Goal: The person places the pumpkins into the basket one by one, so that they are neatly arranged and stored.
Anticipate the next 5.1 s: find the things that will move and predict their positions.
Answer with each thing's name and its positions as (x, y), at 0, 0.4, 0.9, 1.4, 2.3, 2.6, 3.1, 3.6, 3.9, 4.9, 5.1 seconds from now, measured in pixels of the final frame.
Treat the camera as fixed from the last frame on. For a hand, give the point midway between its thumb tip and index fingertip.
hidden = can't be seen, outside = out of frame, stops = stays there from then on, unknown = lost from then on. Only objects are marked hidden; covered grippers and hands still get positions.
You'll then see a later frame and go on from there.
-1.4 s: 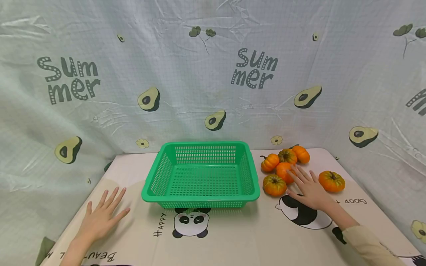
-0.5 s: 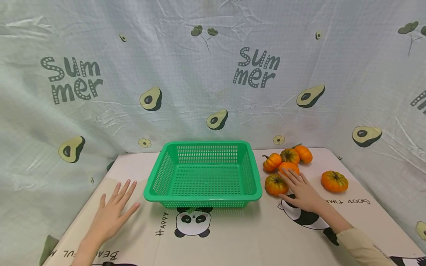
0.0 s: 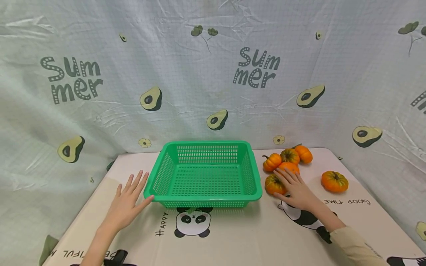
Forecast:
small orange-green pumpkin: (276, 185) (276, 185) (276, 185) (276, 185) (274, 184) (273, 182) (273, 173) (269, 161) (262, 158) (237, 152) (235, 155)
right hand: (271, 183) (270, 180) (271, 181) (270, 183) (268, 182) (268, 180) (267, 172) (262, 161) (255, 157) (229, 151) (227, 154)

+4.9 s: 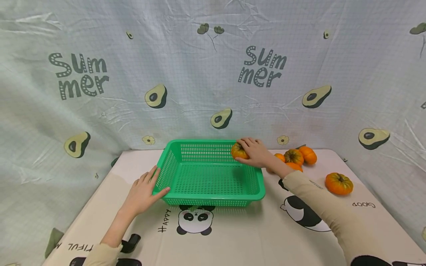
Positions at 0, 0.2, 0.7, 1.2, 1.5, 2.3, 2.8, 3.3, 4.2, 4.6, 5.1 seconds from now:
small orange-green pumpkin: (240, 151) (238, 154) (236, 160) (235, 162) (235, 162) (236, 165) stops
right hand: (233, 150) (231, 153) (229, 160) (228, 162) (228, 162) (228, 160) (236, 158) (245, 164) (277, 168) (282, 168) (283, 172)

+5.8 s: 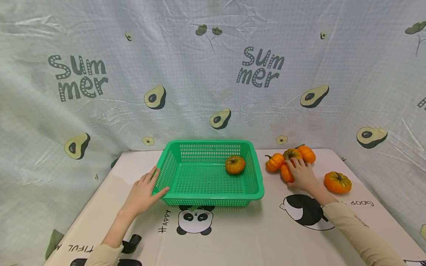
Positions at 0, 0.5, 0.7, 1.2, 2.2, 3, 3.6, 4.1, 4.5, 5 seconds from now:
orange-green ribbed pumpkin: (290, 172) (296, 173) (299, 173) (304, 176) (306, 176) (301, 177) (291, 176) (279, 173) (269, 171) (253, 170)
right hand: (284, 173) (289, 173) (292, 174) (297, 177) (297, 176) (293, 176) (284, 174) (272, 170) (262, 167) (246, 168)

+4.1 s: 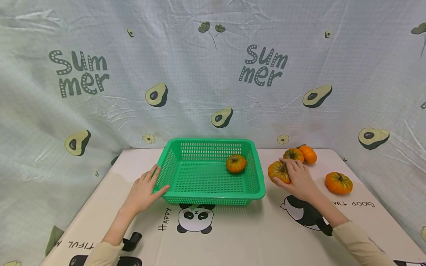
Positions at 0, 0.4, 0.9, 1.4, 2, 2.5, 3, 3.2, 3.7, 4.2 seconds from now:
orange-green ribbed pumpkin: (280, 173) (270, 170) (254, 170) (243, 170) (238, 170) (235, 174) (236, 178) (236, 179) stops
right hand: (273, 169) (263, 166) (247, 167) (235, 169) (230, 170) (229, 175) (229, 177) (229, 177) (230, 175) (235, 169)

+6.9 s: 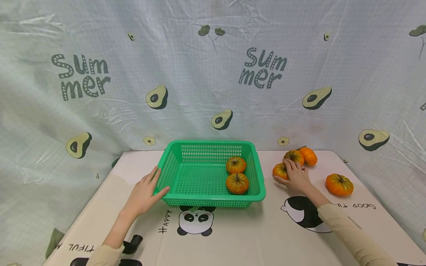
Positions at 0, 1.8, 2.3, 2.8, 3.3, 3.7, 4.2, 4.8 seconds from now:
small orange pumpkin with stem: (282, 172) (283, 172) (283, 172) (280, 167) (271, 159) (262, 152) (244, 137) (218, 132)
right hand: (276, 168) (278, 170) (278, 170) (274, 164) (265, 157) (256, 149) (238, 135) (213, 129)

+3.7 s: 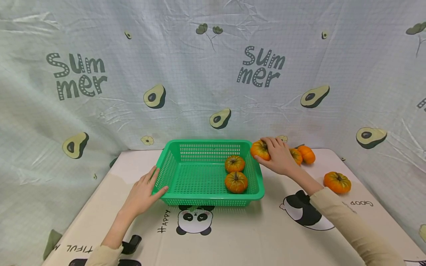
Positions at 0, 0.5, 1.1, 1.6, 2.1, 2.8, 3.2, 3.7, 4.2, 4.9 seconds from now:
small orange pumpkin with stem: (261, 151) (243, 136) (217, 131) (210, 141) (210, 151) (212, 166) stops
right hand: (255, 148) (237, 134) (212, 128) (204, 139) (204, 150) (205, 159) (205, 159) (207, 156) (215, 146) (234, 146)

